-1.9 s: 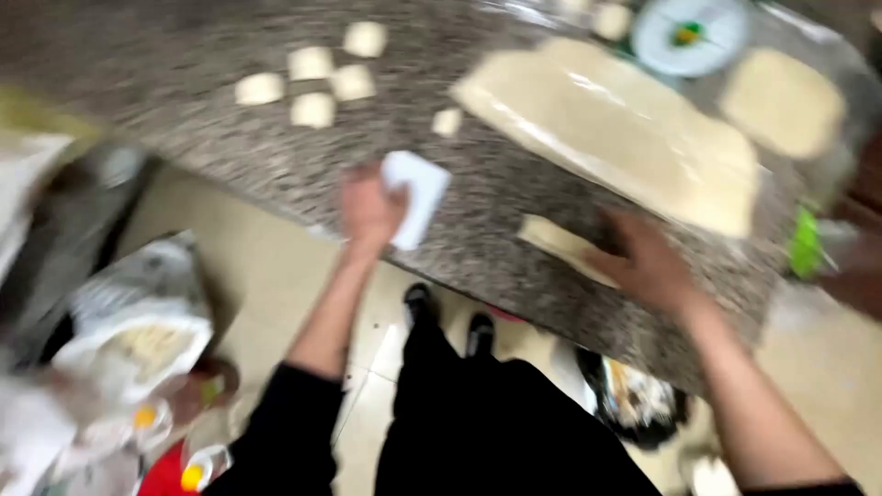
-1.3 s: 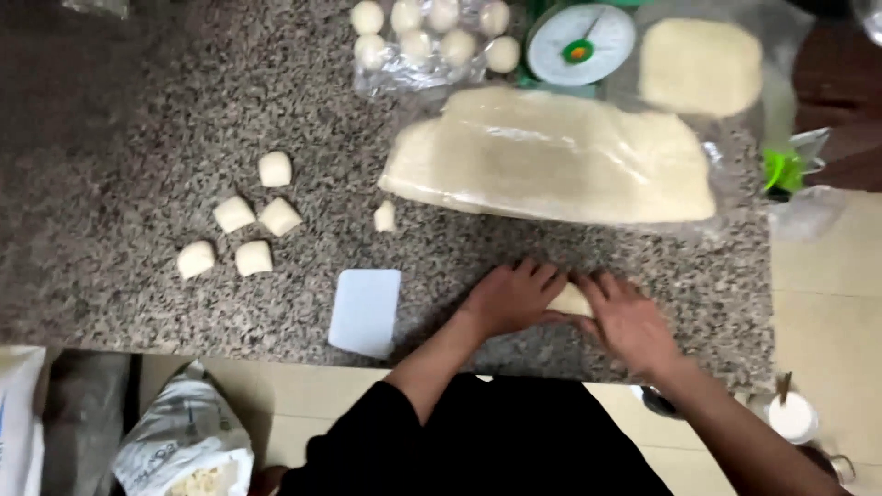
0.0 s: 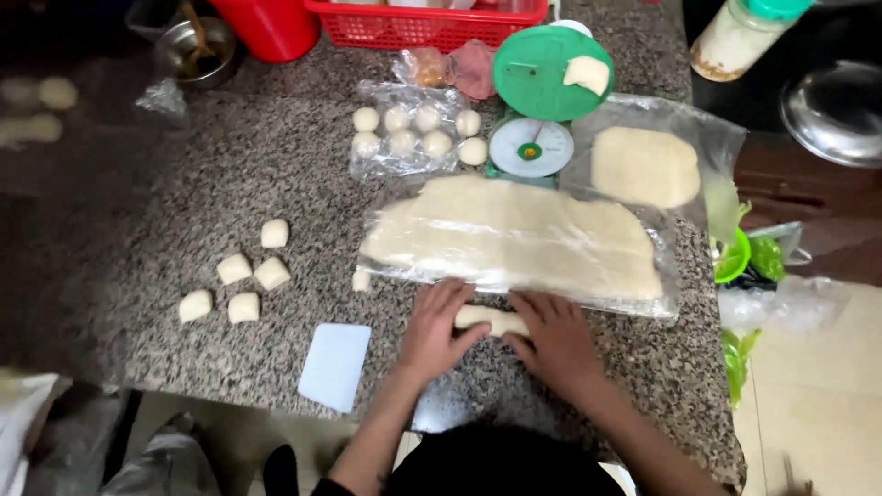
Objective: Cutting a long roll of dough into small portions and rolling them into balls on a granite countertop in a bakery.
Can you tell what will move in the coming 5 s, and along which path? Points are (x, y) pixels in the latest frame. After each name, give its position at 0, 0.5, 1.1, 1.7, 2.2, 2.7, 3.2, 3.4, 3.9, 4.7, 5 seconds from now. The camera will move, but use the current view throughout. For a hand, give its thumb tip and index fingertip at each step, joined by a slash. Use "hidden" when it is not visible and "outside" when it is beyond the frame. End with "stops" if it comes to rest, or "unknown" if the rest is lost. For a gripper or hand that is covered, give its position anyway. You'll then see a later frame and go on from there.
white plastic dough scraper: (335, 365) (335, 365) (338, 358) (387, 341) (430, 325) (457, 331) (456, 341) (417, 371) (395, 346) (371, 285) (372, 273)
long dough roll: (492, 321) (491, 322) (466, 342) (456, 335) (460, 334) (471, 341) (470, 342) (500, 345) stops
cut dough piece: hidden hidden hidden hidden hidden (430, 328) (430, 328) (433, 325) (527, 90) (431, 295) (378, 304)
left hand: (493, 331)/(477, 288) (478, 334)/(473, 307) (357, 368)/(298, 335) (436, 350)/(418, 324) (433, 356)/(426, 329) (455, 366)/(449, 338) (446, 381)/(449, 335) (413, 418)/(405, 376) (390, 375)/(384, 352) (347, 303)/(360, 279) (357, 303)/(363, 276)
right hand: (506, 336)/(509, 298) (491, 351)/(494, 307) (462, 373)/(472, 323) (448, 351)/(447, 317) (456, 350)/(455, 323) (468, 347)/(464, 334) (461, 352)/(456, 331) (430, 353)/(421, 308) (508, 124)/(509, 89) (423, 288)/(420, 276) (366, 309)/(364, 288)

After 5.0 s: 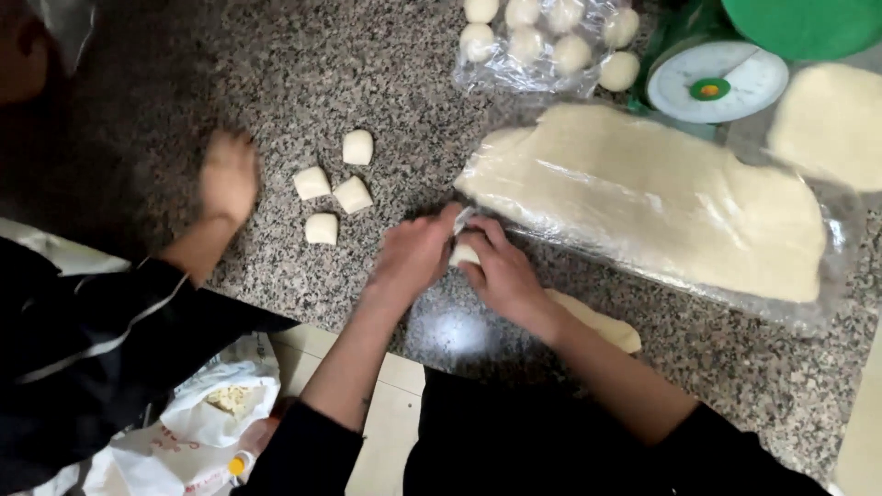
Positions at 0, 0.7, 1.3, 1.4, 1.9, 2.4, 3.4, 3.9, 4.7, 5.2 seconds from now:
white plastic dough scraper: (463, 220) (444, 314) (444, 320) (443, 318) (492, 293) (535, 307) (486, 306) (476, 309) (461, 219) (458, 252)
long dough roll: (595, 322) (595, 322) (563, 318) (564, 314) (516, 295) (545, 309) (551, 320) stops
cut dough piece: (464, 255) (473, 197) (402, 189) stops
cut dough piece: hidden hidden hidden hidden hidden (509, 301) (542, 260) outside (474, 250) (493, 270)
left hand: (449, 258)/(458, 228) (444, 338)/(432, 314) (450, 344)/(438, 322) (450, 342)/(437, 319) (496, 329)/(481, 293) (531, 352)/(526, 317) (471, 342)/(471, 308) (471, 339)/(460, 302) (466, 255)/(452, 223) (465, 280)/(448, 246)
right hand: (460, 269)/(459, 244) (463, 242)/(470, 206) (521, 334)/(553, 288) (543, 342)/(571, 300) (501, 329)/(521, 285) (532, 324)/(540, 309) (539, 272)/(541, 245) outside (469, 264)/(465, 233) (478, 283)/(485, 263)

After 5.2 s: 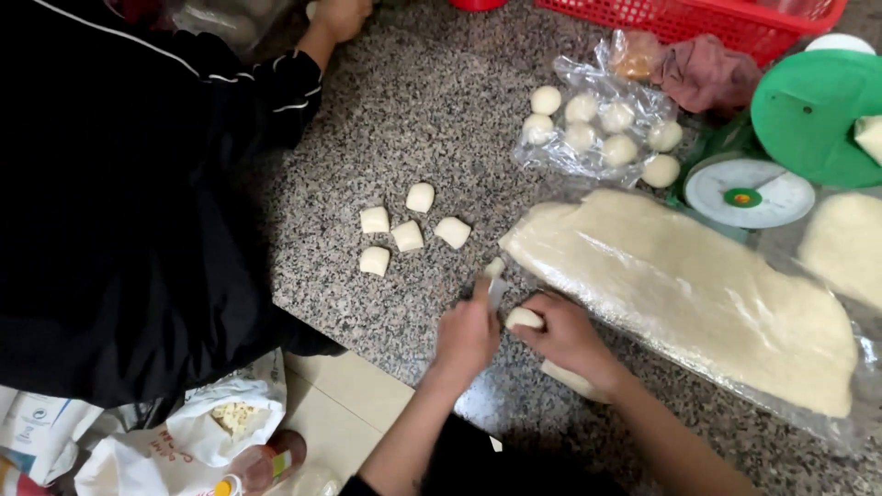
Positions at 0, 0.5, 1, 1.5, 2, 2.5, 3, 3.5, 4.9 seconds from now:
white plastic dough scraper: (496, 293) (481, 320) (477, 323) (531, 334) (561, 345) (571, 340) (508, 345) (495, 344) (488, 290)
long dough roll: (572, 380) (572, 380) (560, 366) (553, 346) (570, 357) stops
cut dough piece: (524, 320) (478, 165) (464, 195) stops
cut dough piece: hidden hidden hidden hidden (542, 332) (542, 332) (566, 297) (855, 138) (523, 265)
left hand: (499, 319)/(487, 287) (475, 343)/(469, 315) (482, 350)/(465, 320) (533, 366)/(514, 328) (552, 378)/(548, 350) (556, 372)/(562, 344) (493, 377)/(495, 342) (483, 364)/(482, 330) (478, 322)/(480, 291)
right hand: (511, 325)/(519, 309) (488, 182)/(506, 140) (544, 381)/(569, 352) (534, 369)/(553, 326) (555, 363)/(566, 354) (555, 369)/(559, 339) (558, 308)/(564, 274) (830, 149)/(869, 125) (505, 271)/(517, 247)

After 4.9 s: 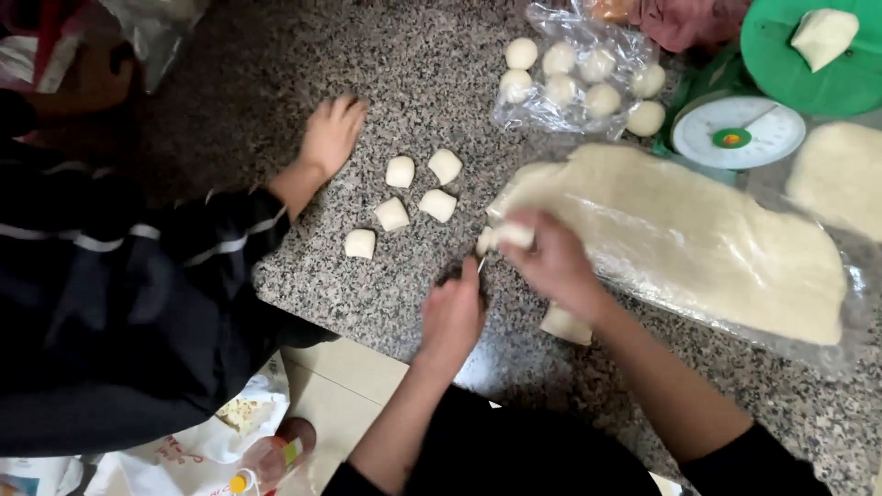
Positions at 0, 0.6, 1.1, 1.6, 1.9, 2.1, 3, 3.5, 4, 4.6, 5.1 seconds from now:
white plastic dough scraper: (481, 265) (468, 298) (479, 299) (539, 309) (546, 308) (565, 283) (502, 321) (481, 284) (487, 256) (491, 243) (462, 282)
long dough roll: (566, 324) (566, 324) (533, 308) (539, 304) (552, 317) stops
cut dough piece: (514, 234) (419, 136) stops
cut dough piece: hidden hidden hidden hidden (534, 294) (534, 294) (822, 103) (632, 214) (517, 281) (495, 289) (512, 45)
left hand: (475, 299)/(473, 266) (463, 329)/(459, 298) (477, 321)/(469, 297) (530, 337)/(531, 304) (537, 344)/(533, 311) (553, 321)/(555, 292) (488, 349)/(489, 319) (462, 306)/(472, 284) (451, 254)/(472, 251) (486, 262)/(479, 258) (457, 296)/(454, 286)
right hand: (498, 244)/(508, 218) (468, 231)/(478, 203) (522, 325)/(533, 293) (540, 321)/(549, 310) (542, 324)/(548, 318) (543, 320)/(543, 308) (784, 116)/(857, 66) unknown

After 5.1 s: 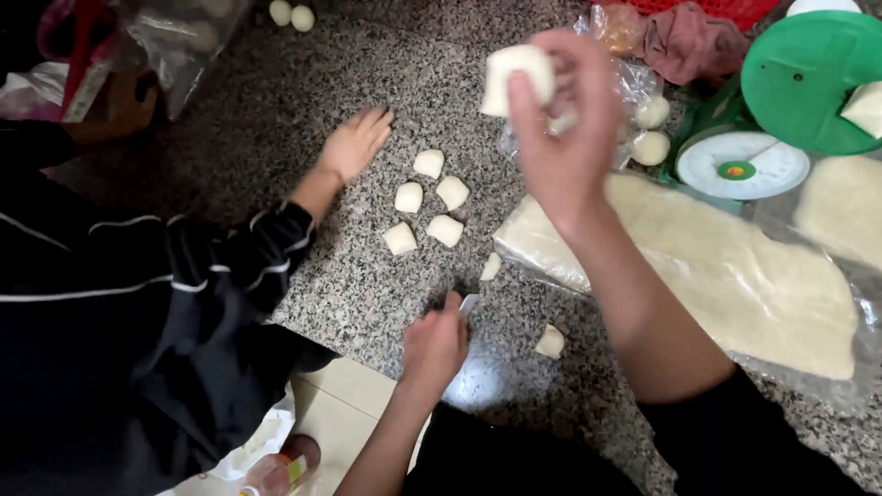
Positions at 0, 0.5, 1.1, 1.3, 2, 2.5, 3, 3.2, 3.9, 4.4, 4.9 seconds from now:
white plastic dough scraper: (467, 306) (465, 304) (455, 317) (454, 326) (444, 329) (489, 348) (664, 424) (856, 401) (819, 355) (744, 377) (568, 389)
long dough roll: (550, 342) (544, 344) (490, 269) (487, 288) (831, 74) (799, 84) stops
cut dough piece: (517, 79) (461, 158) stops
wedge-shaped dough piece: (864, 109) (864, 109) (864, 109) (864, 109) outside outside outside outside outside (792, 429) (701, 369)
clear plastic sheet: (696, 276) (696, 276) (696, 276) (696, 276) (696, 276) (696, 276) (670, 265) (694, 269) (682, 268) stops
left hand: (461, 319)/(459, 310) (463, 324)/(457, 309) (454, 339)/(447, 323) (450, 344)/(441, 324) (448, 346)/(431, 316) (493, 365)/(483, 344) (685, 429)/(671, 396) (862, 428)/(853, 397) (832, 417)/(817, 391) (725, 428)/(731, 384) (576, 391)/(537, 355)
right hand: (510, 85)/(525, 54) (538, 353)/(535, 338) (485, 280)/(487, 269) (482, 299)/(480, 282) (819, 86)/(847, 54) outside (866, 382)/(858, 393) outside (833, 421)/(858, 365) (755, 430)/(768, 411) (676, 367)/(661, 346)

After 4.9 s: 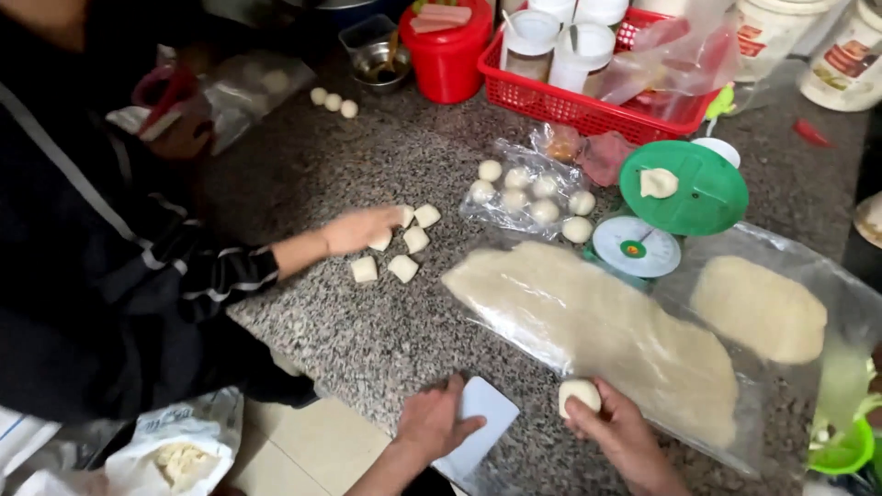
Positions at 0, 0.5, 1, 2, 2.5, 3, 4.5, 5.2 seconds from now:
cut dough piece: (404, 215) (404, 215) (404, 215) (393, 213) (329, 212) (330, 103) (354, 196) (354, 196)
cut dough piece: (364, 269) (364, 269) (356, 256) (334, 217) stops
wedge-shaped dough piece: (579, 398) (464, 318) (459, 335) (455, 326) (425, 322) (446, 322) (344, 240) (351, 257)
left hand: (483, 422)/(456, 386) (372, 294)/(373, 282) (367, 257)/(370, 246) (353, 218)/(359, 204) (338, 215)/(336, 202) (341, 104)/(341, 90) (353, 246)/(348, 227) (459, 395)/(449, 350)
right hand: (567, 404)/(562, 389) (463, 313)/(461, 300) (451, 331)/(463, 314) (454, 318)/(456, 320) (423, 313)/(424, 315) (443, 314)/(445, 316) (400, 260)/(422, 255) (521, 385)/(532, 381)

